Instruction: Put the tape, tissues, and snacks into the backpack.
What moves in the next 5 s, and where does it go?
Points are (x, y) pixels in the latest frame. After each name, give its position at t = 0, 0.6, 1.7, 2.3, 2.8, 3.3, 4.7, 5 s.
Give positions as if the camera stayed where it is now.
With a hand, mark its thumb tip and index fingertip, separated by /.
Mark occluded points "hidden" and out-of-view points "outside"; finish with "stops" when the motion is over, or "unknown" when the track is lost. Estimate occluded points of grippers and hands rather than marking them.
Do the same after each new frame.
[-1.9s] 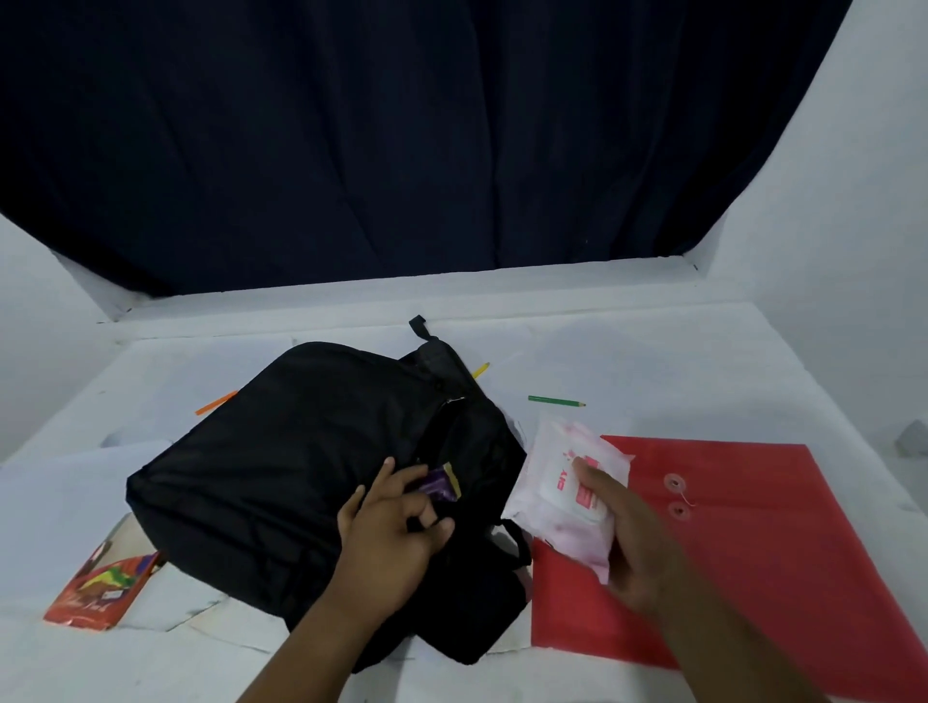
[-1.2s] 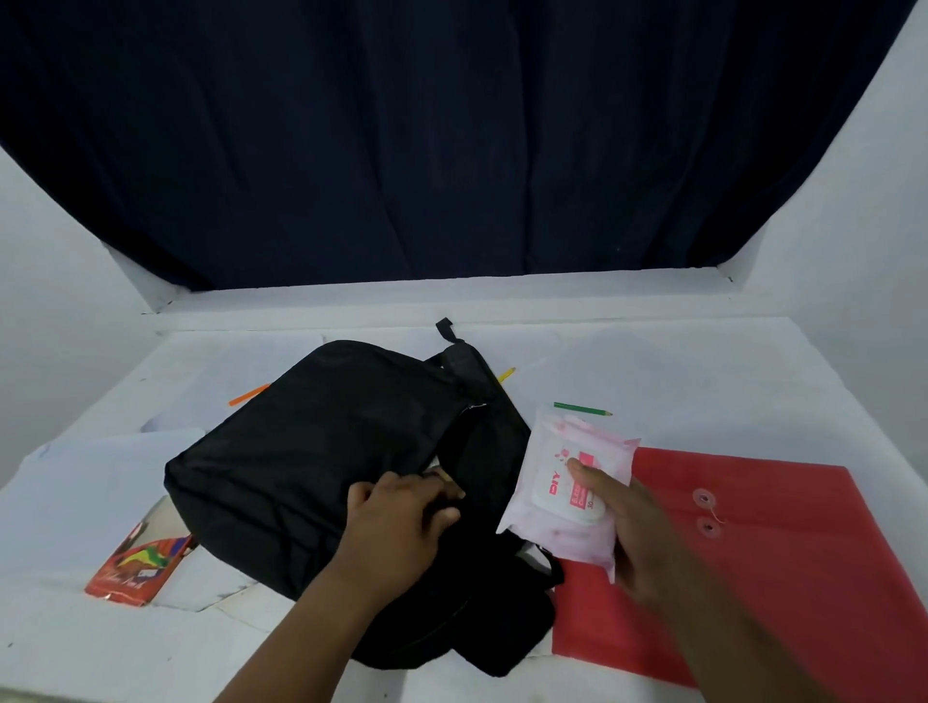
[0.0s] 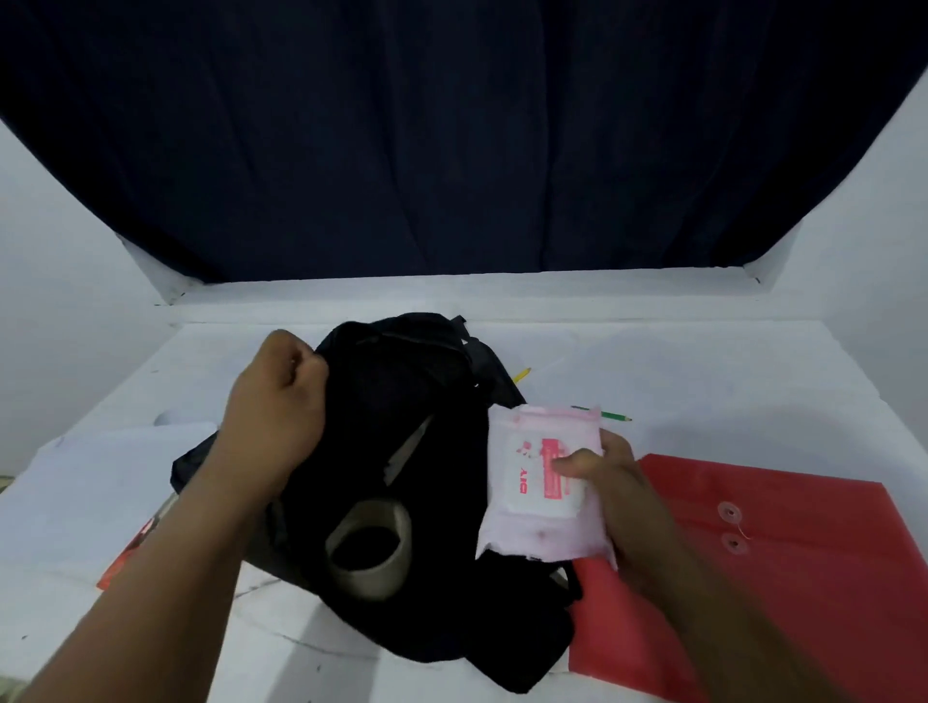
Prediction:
black backpack: (399, 486) (364, 447) (386, 473) (374, 492) (380, 485) (385, 499) (216, 398) (105, 396)
pink tissue pack: (544, 481) (377, 427) hidden hidden hidden hidden hidden hidden
left hand: (305, 354)/(311, 369) (207, 251)/(216, 266) (243, 292)/(256, 313) (439, 524)/(433, 540) (348, 474)/(337, 448) (232, 431)/(215, 410) outside outside
right hand: (553, 467)/(556, 433) (384, 399)/(380, 410) (381, 445)/(385, 425) (484, 427)/(472, 416) (411, 523)/(415, 473) (446, 517)/(510, 508) (232, 300)/(233, 261) (120, 310)/(118, 275)

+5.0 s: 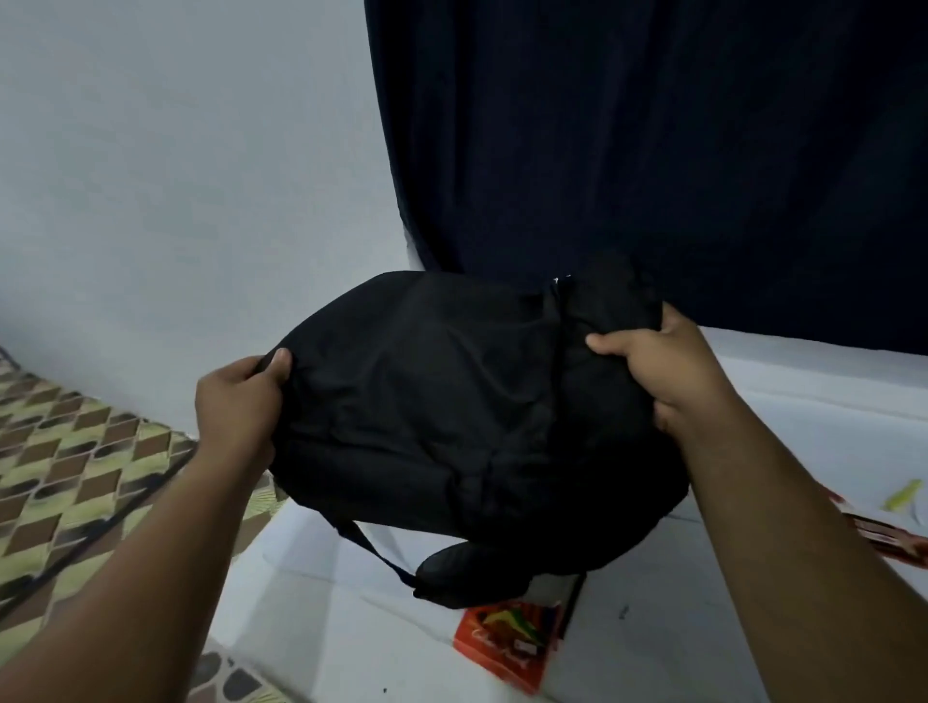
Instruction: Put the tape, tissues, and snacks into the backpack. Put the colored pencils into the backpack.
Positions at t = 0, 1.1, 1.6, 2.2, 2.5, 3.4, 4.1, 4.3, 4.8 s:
black backpack: (471, 420) (445, 469) stops
red colored pencil box: (512, 632) (512, 632) (501, 648) (496, 647) (512, 667) outside outside outside outside
dark brown pencil: hidden hidden hidden hidden hidden hidden outside (838, 691) (904, 675)
left hand: (291, 352)/(299, 368) (430, 502)/(440, 497) (470, 667)/(462, 619) (461, 664)/(453, 652) (450, 650)/(454, 649) (588, 683)/(599, 636) (664, 651)/(689, 640) (726, 612)/(729, 601) (850, 618)/(858, 610)
right hand: (584, 342)/(600, 303) (595, 578)/(598, 554) (540, 668)/(558, 624) (521, 631)/(528, 642) (529, 653)/(538, 655) outside outside outside/(927, 702) outside

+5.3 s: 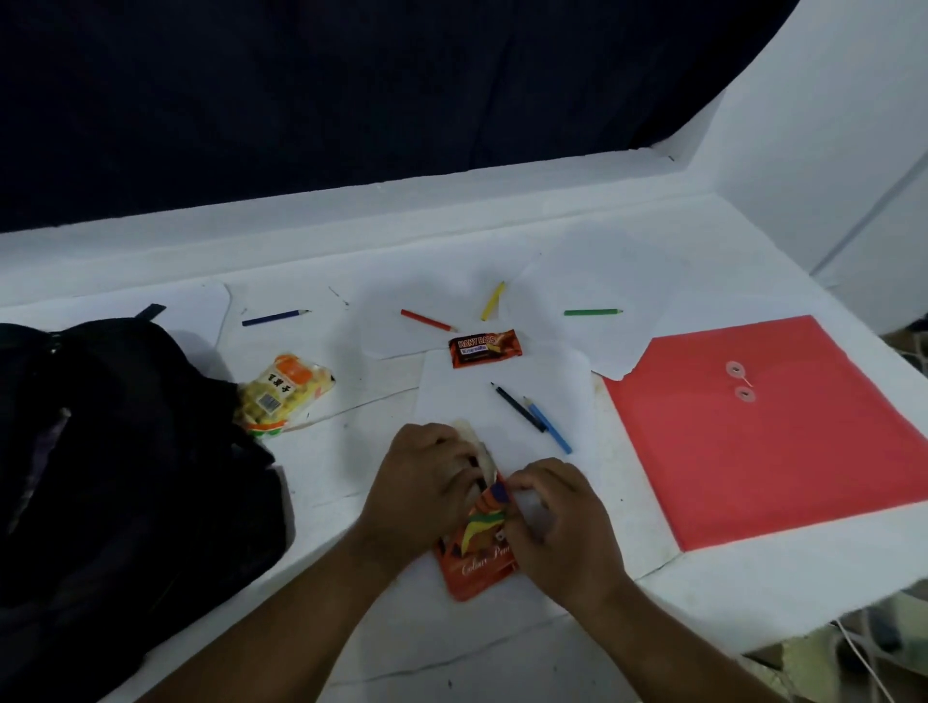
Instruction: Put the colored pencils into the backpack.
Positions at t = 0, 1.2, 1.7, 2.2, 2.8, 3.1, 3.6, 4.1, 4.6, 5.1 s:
red colored pencil box: (477, 539) (459, 505) (447, 491) (451, 489) stops
dark brown pencil: (478, 473) (476, 435) stops
light blue pencil: (550, 426) (550, 426) (543, 399) (454, 409) (465, 439) stops
black pencil: (518, 407) (518, 407) (518, 407) (515, 406) (512, 405) (510, 404) (473, 382) (452, 427) (456, 437) (460, 448)
left hand: (480, 476)/(478, 480) (435, 437)/(422, 442) (419, 476)/(384, 456) (445, 482)/(395, 437) stops
right hand: (505, 513)/(504, 493) (539, 465)/(527, 464) (543, 409)/(531, 372) (443, 412)/(434, 362) (455, 454)/(455, 425) (492, 406)/(485, 380) (470, 370)/(462, 322) (441, 431)/(433, 386) (445, 451)/(445, 408) (476, 415)/(464, 389)

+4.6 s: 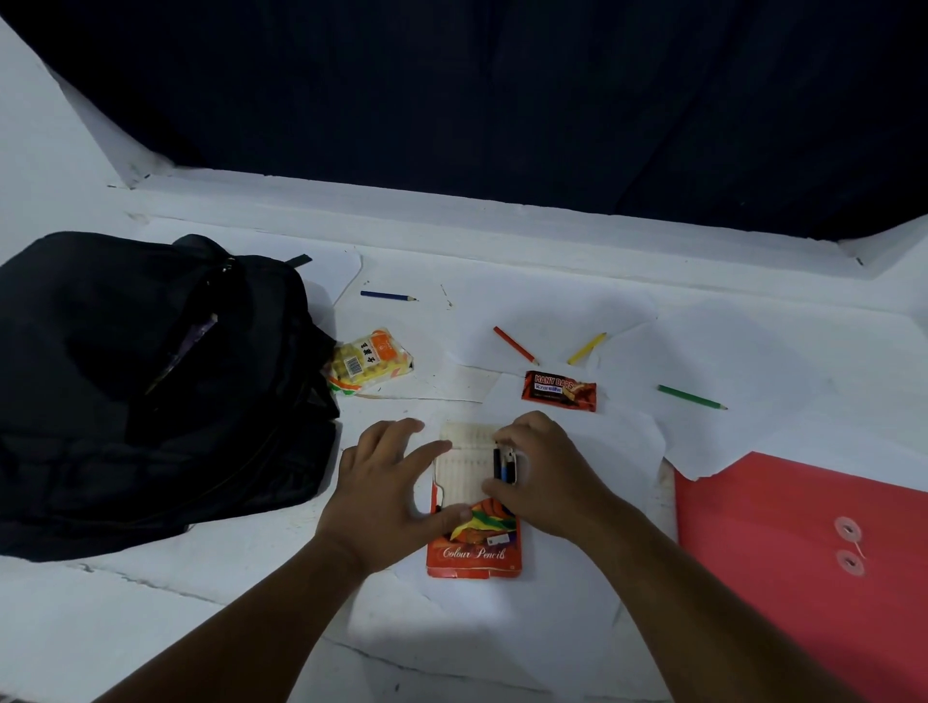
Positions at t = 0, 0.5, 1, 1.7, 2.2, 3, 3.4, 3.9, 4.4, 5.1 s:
green pencil: (692, 397) (692, 397) (625, 401) (515, 408) (507, 450) (492, 463) (493, 464) (489, 473) stops
red pencil: (515, 345) (515, 345) (515, 345) (515, 345) (515, 345) (515, 345) (515, 345) (515, 345) (509, 342) (495, 443)
right hand: (481, 473)/(497, 433) (522, 452)/(520, 422) (658, 416)/(655, 390) (513, 409)/(493, 381) (501, 452)/(491, 446) (474, 444)/(488, 410) (470, 469)/(483, 431) (495, 398)/(504, 390) (526, 353)/(532, 355) (500, 400)/(488, 387)

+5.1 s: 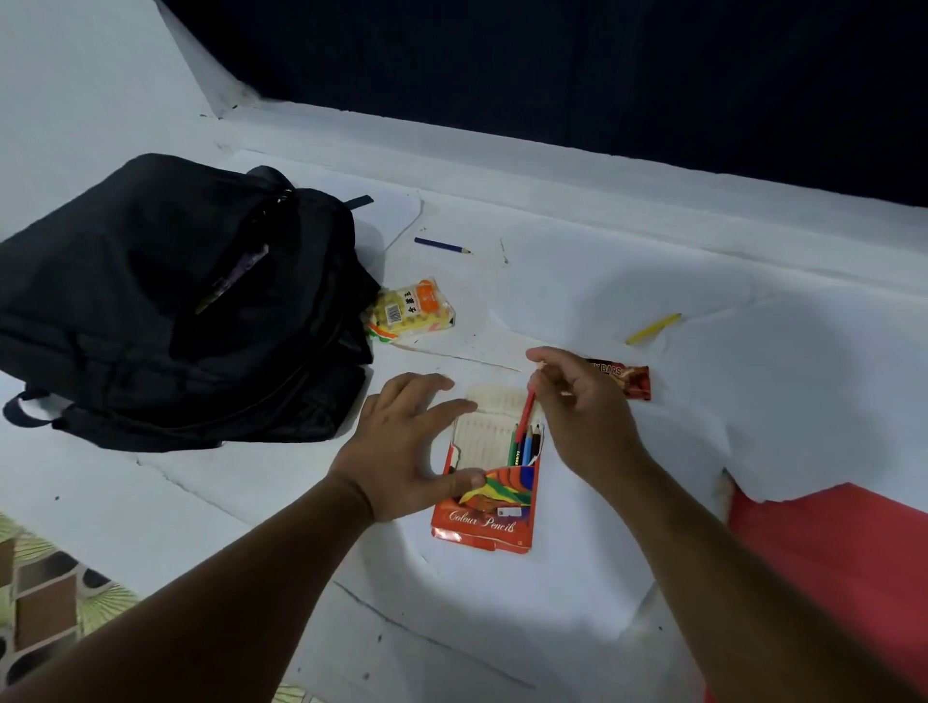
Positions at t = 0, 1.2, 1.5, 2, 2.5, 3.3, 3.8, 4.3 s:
red pencil: (525, 417) (506, 447) (506, 447) (506, 447) hidden hidden hidden hidden
yellow pencil: (654, 328) (654, 328) (655, 315) (657, 293) (534, 397) (496, 456) hidden hidden
red snack packet: (621, 380) (621, 380) (621, 380) (603, 391) (611, 390) stops
left hand: (487, 465)/(469, 401) (480, 474)/(470, 405) (482, 470)/(471, 402) (483, 466)/(471, 401) (482, 468)/(474, 402) (479, 461)/(472, 402) (454, 331)/(459, 340) (441, 246)/(451, 244)
right hand: (537, 371)/(527, 355) (523, 401)/(524, 385) (635, 337)/(631, 317) (653, 317)/(672, 285) (514, 406)/(520, 396) (490, 421)/(497, 407) (489, 435)/(501, 423) (495, 432)/(502, 422)

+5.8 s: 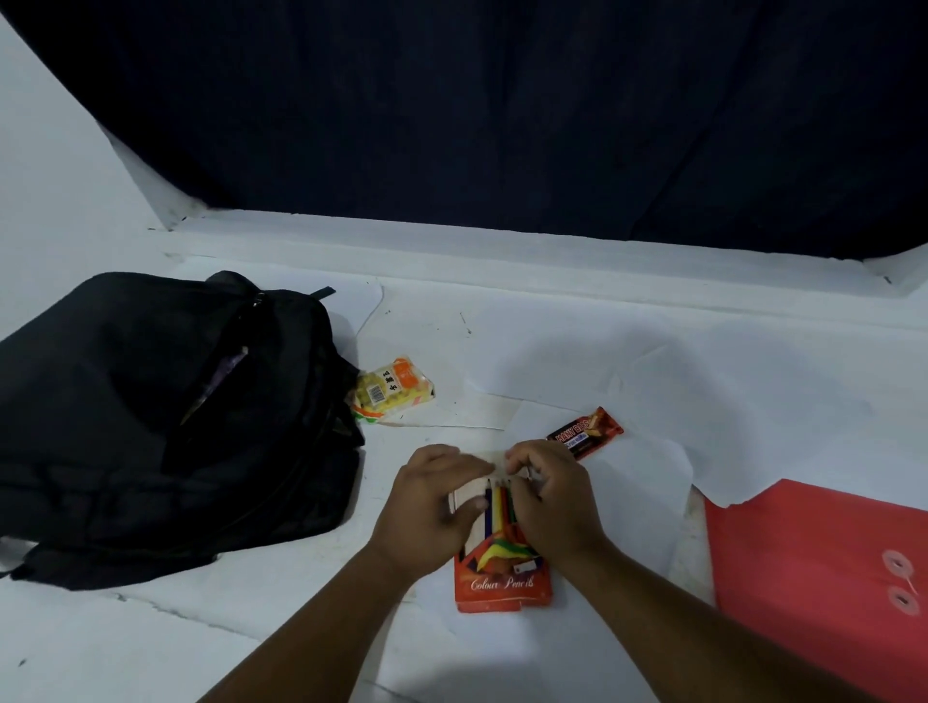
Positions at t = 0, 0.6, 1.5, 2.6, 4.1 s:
black backpack: (174, 423) (174, 423) (129, 424) (22, 386) (139, 442)
pink pencil: hidden hidden hidden (267, 467) (472, 522)
brown pencil: hidden hidden hidden (298, 389) (580, 510)
left hand: (491, 496)/(492, 468) (508, 502)/(490, 479) (318, 449)/(267, 434) (159, 370)/(141, 334) (461, 488)/(464, 494)
right hand: (516, 471)/(509, 476) (506, 479)/(504, 469) (466, 443)/(448, 442) (297, 405)/(293, 389) (549, 555)/(564, 507)

